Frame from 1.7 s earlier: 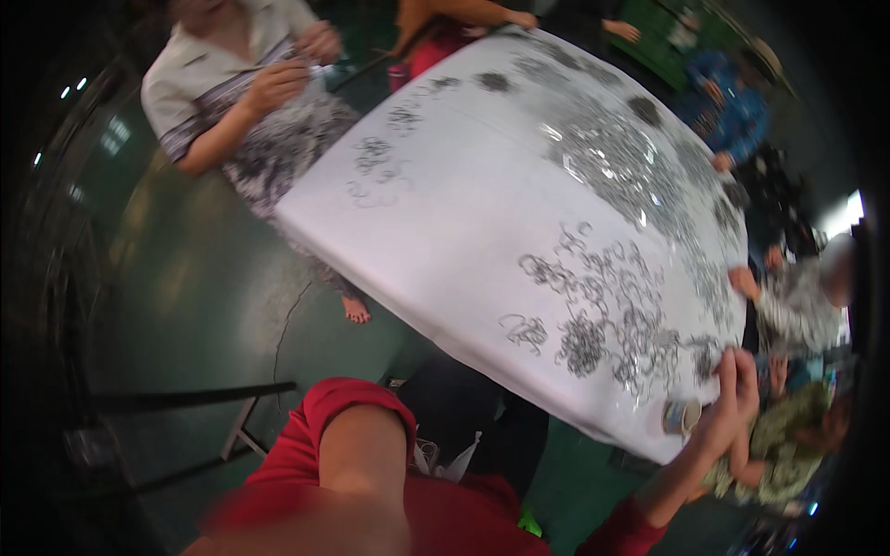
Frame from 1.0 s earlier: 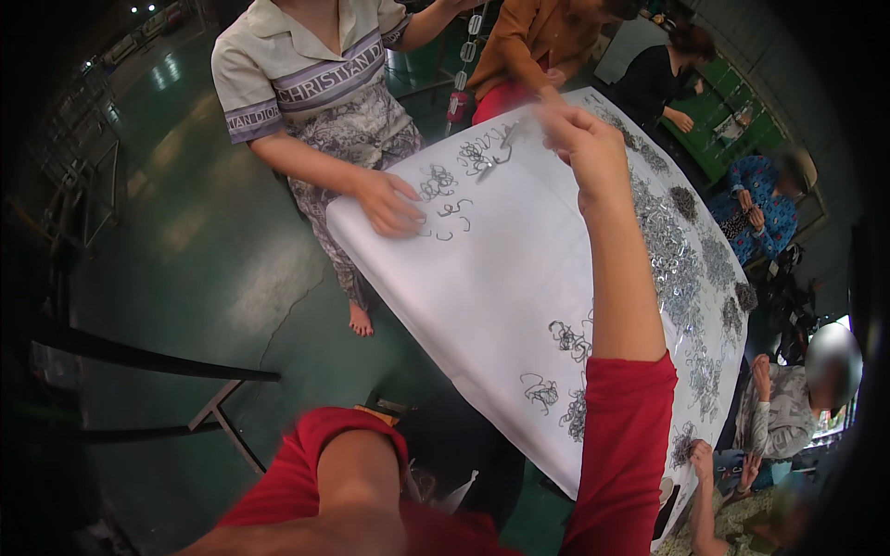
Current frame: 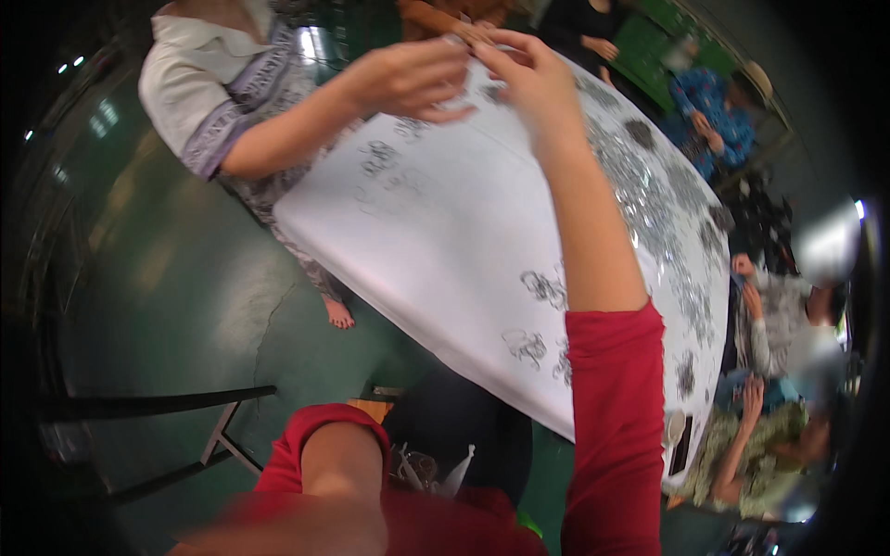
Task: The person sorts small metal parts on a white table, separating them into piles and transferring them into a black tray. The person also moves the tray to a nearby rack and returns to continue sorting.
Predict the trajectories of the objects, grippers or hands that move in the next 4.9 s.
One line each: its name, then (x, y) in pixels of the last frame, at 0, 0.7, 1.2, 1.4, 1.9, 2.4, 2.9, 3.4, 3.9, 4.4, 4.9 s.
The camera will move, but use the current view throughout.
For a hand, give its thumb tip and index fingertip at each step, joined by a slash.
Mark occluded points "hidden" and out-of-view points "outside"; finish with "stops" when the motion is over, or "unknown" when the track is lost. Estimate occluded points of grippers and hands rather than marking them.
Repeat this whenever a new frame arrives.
large pile of metal hooks: (547, 289) (547, 289) (669, 345) (672, 340) (671, 326) (647, 342) (655, 340) (649, 320) (639, 320) stops
right hand: (475, 50)/(484, 42) (611, 417)/(612, 413) (608, 394)/(641, 396) (625, 368)/(654, 376) (635, 313)/(650, 309) (616, 323)/(633, 314) (590, 393)/(625, 378) (605, 332)/(637, 317) (589, 301)/(609, 279) (567, 321)/(602, 288) (592, 355)/(638, 335)

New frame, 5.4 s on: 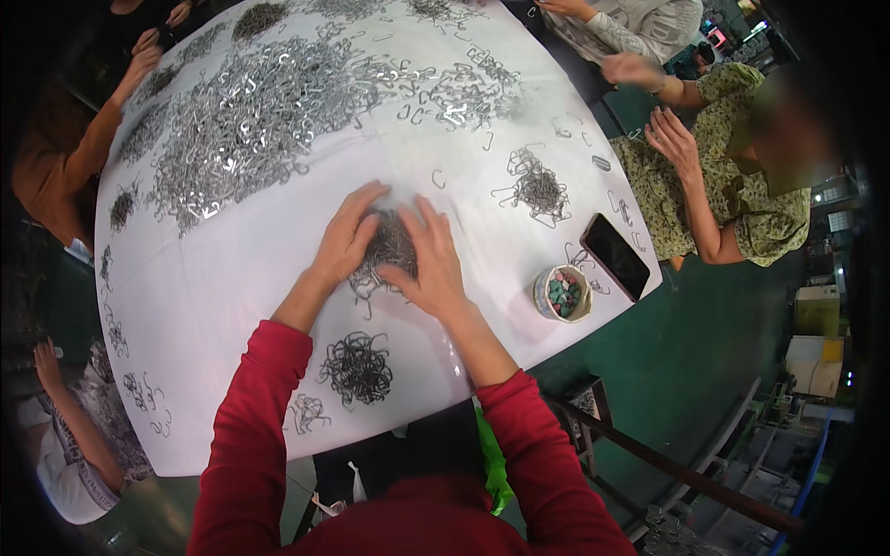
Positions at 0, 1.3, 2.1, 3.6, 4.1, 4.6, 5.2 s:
black tray: hidden (582, 419) (582, 419) (582, 419) (582, 419) (572, 426) (608, 380)
large pile of metal hooks: (388, 246) (367, 259) stops
left hand: (379, 219)/(387, 188) (639, 398)/(651, 390) (591, 371)/(593, 369) (569, 245)/(567, 233) (558, 240)/(557, 228) (571, 248)/(558, 227) (566, 274)/(559, 246)
right hand: (380, 267)/(409, 205) (604, 367)/(599, 361) (573, 401)/(568, 402) (536, 302)/(536, 299) (590, 403)/(589, 412) (544, 435)/(550, 436) (586, 395)/(586, 394)

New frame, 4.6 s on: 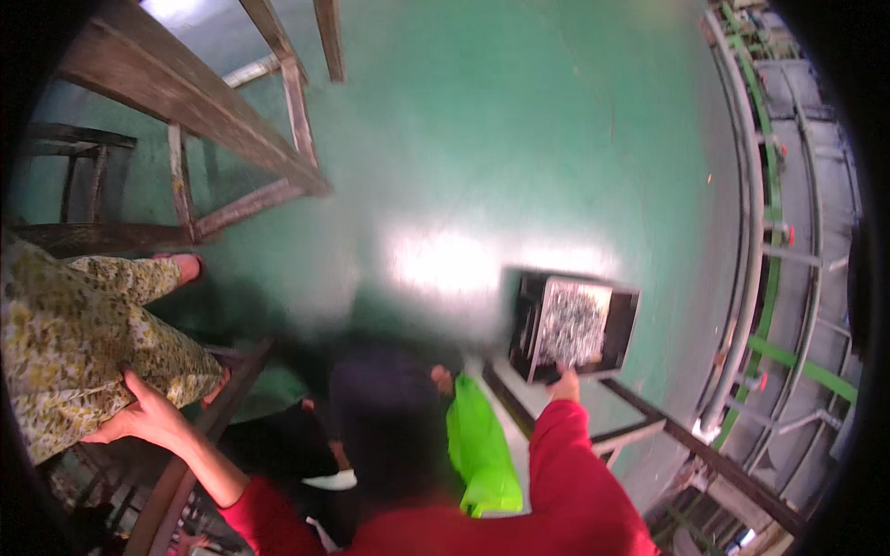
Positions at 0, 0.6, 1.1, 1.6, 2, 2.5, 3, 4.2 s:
black tray: (574, 328) (560, 278) (695, 375) (509, 430) (425, 526) (486, 506) (491, 463) outside
left hand: (129, 354)/(84, 428) (180, 402)/(117, 418) unknown
right hand: (548, 377)/(558, 366) (542, 347)/(541, 336) (672, 500)/(673, 479) (613, 478)/(602, 472) (521, 545)/(510, 539) (567, 529)/(557, 521) (563, 502)/(565, 496) outside

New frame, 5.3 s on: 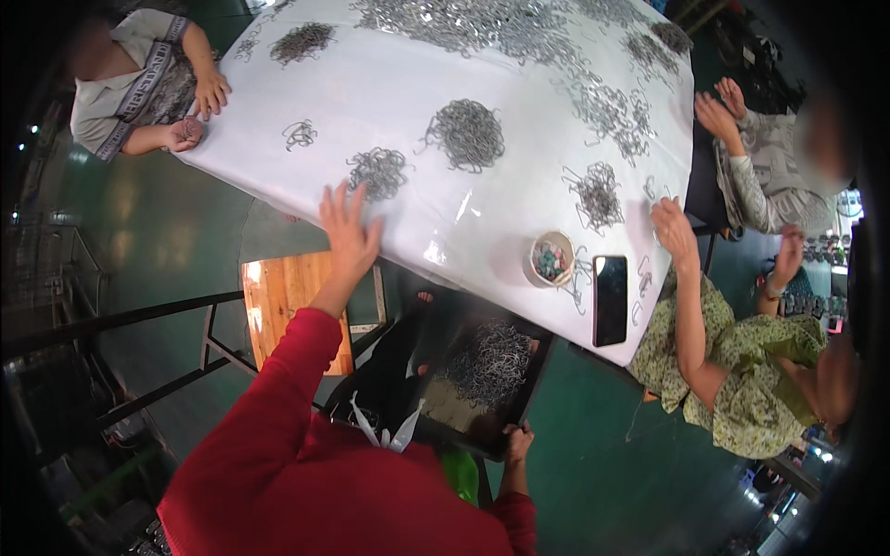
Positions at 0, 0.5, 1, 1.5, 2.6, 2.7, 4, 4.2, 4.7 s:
black tray: (483, 379) (460, 348) (442, 343) (437, 352) (441, 372) (442, 373) (468, 334) (461, 338) (428, 343)
large pile of metal hooks: (467, 135) (467, 135) (471, 144) (454, 244) (444, 309) (444, 309) hidden hidden hidden
medium bunch of metal hooks: (377, 174) (363, 140) (354, 148) stops
left hand: (377, 216)/(363, 186) (378, 146)/(387, 126) (493, 109)/(504, 107) (487, 242)/(489, 246) (454, 298)/(485, 274) (452, 308)/(482, 291) (423, 365)/(420, 360) (422, 379)/(415, 368) (403, 398)/(391, 387)
right hand: (509, 427)/(512, 417) (501, 368)/(506, 357) (497, 332)/(497, 328) (497, 319)/(499, 316) (493, 350)/(497, 340) (494, 348)/(499, 338) (532, 339)/(524, 327) (527, 336)/(517, 321) (493, 328)/(481, 313)

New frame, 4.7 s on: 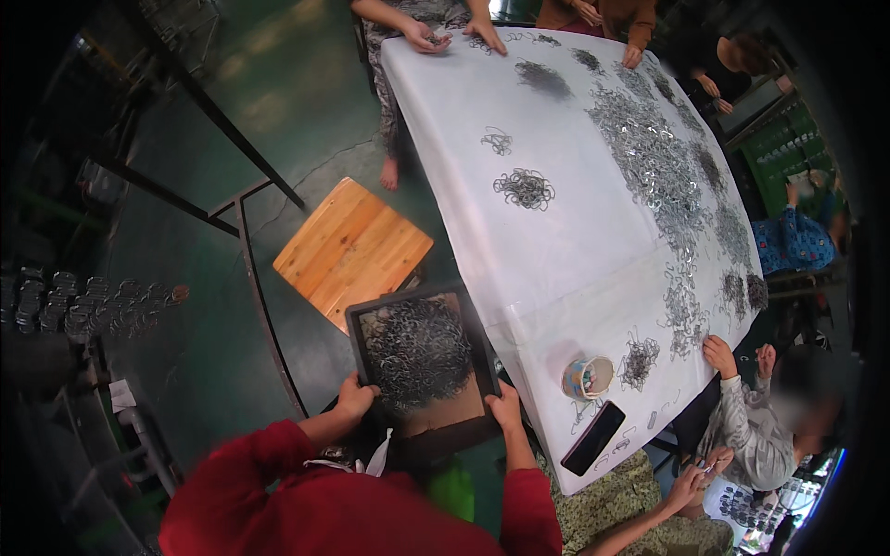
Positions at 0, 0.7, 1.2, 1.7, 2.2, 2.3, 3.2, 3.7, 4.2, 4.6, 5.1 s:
black tray: (421, 367) (342, 257) (346, 227) stops
medium bunch of metal hooks: (524, 189) (524, 189) (516, 182) (558, 194) (533, 186) (530, 187) (519, 191) (524, 199) (523, 196) (516, 189) (521, 202)
left hand: (376, 391)/(371, 374) (289, 264)/(280, 261) (395, 168)/(399, 147) (514, 166)/(521, 169) (522, 177)/(537, 187) (522, 176)/(537, 185) (515, 173)/(527, 181) (521, 177)/(536, 188) (517, 175)/(532, 185) (511, 168)/(527, 179) (518, 179)/(532, 190)
right hand: (488, 396)/(487, 379) (530, 229)/(545, 211) (493, 188)/(510, 173) (552, 182)/(555, 186) (535, 176)/(540, 175) (531, 177)/(540, 174) (542, 242)/(543, 233) (547, 245)/(548, 234) (559, 230)/(573, 222) (532, 248)/(553, 245) (547, 247)/(555, 242)

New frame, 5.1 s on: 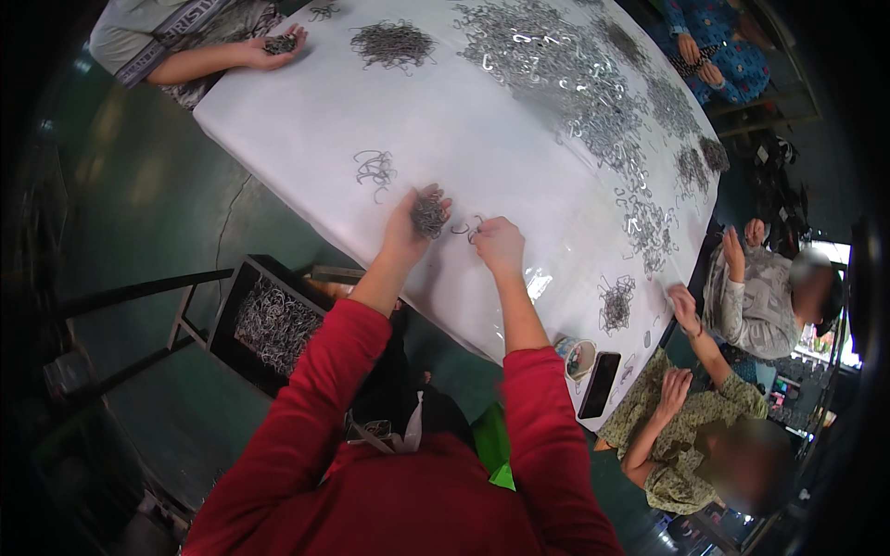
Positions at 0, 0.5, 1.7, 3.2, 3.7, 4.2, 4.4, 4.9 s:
medium bunch of metal hooks: (428, 215) (442, 242) (420, 216) (423, 209) (414, 212) (431, 211) (429, 215) (431, 223)
left hand: (413, 187)/(434, 185) (436, 203)/(452, 202) (401, 193)/(420, 187) (402, 186)/(424, 180) (392, 186)/(411, 179) (412, 185)/(431, 178) (411, 188)/(432, 182) (413, 194)/(433, 190)
right hand: (477, 238)/(482, 226) (396, 196)/(392, 189) (450, 240)/(444, 228) (480, 227)/(492, 225) (479, 232)/(488, 232) (456, 219)/(463, 208) (477, 222)/(479, 214) (457, 224)/(462, 225)

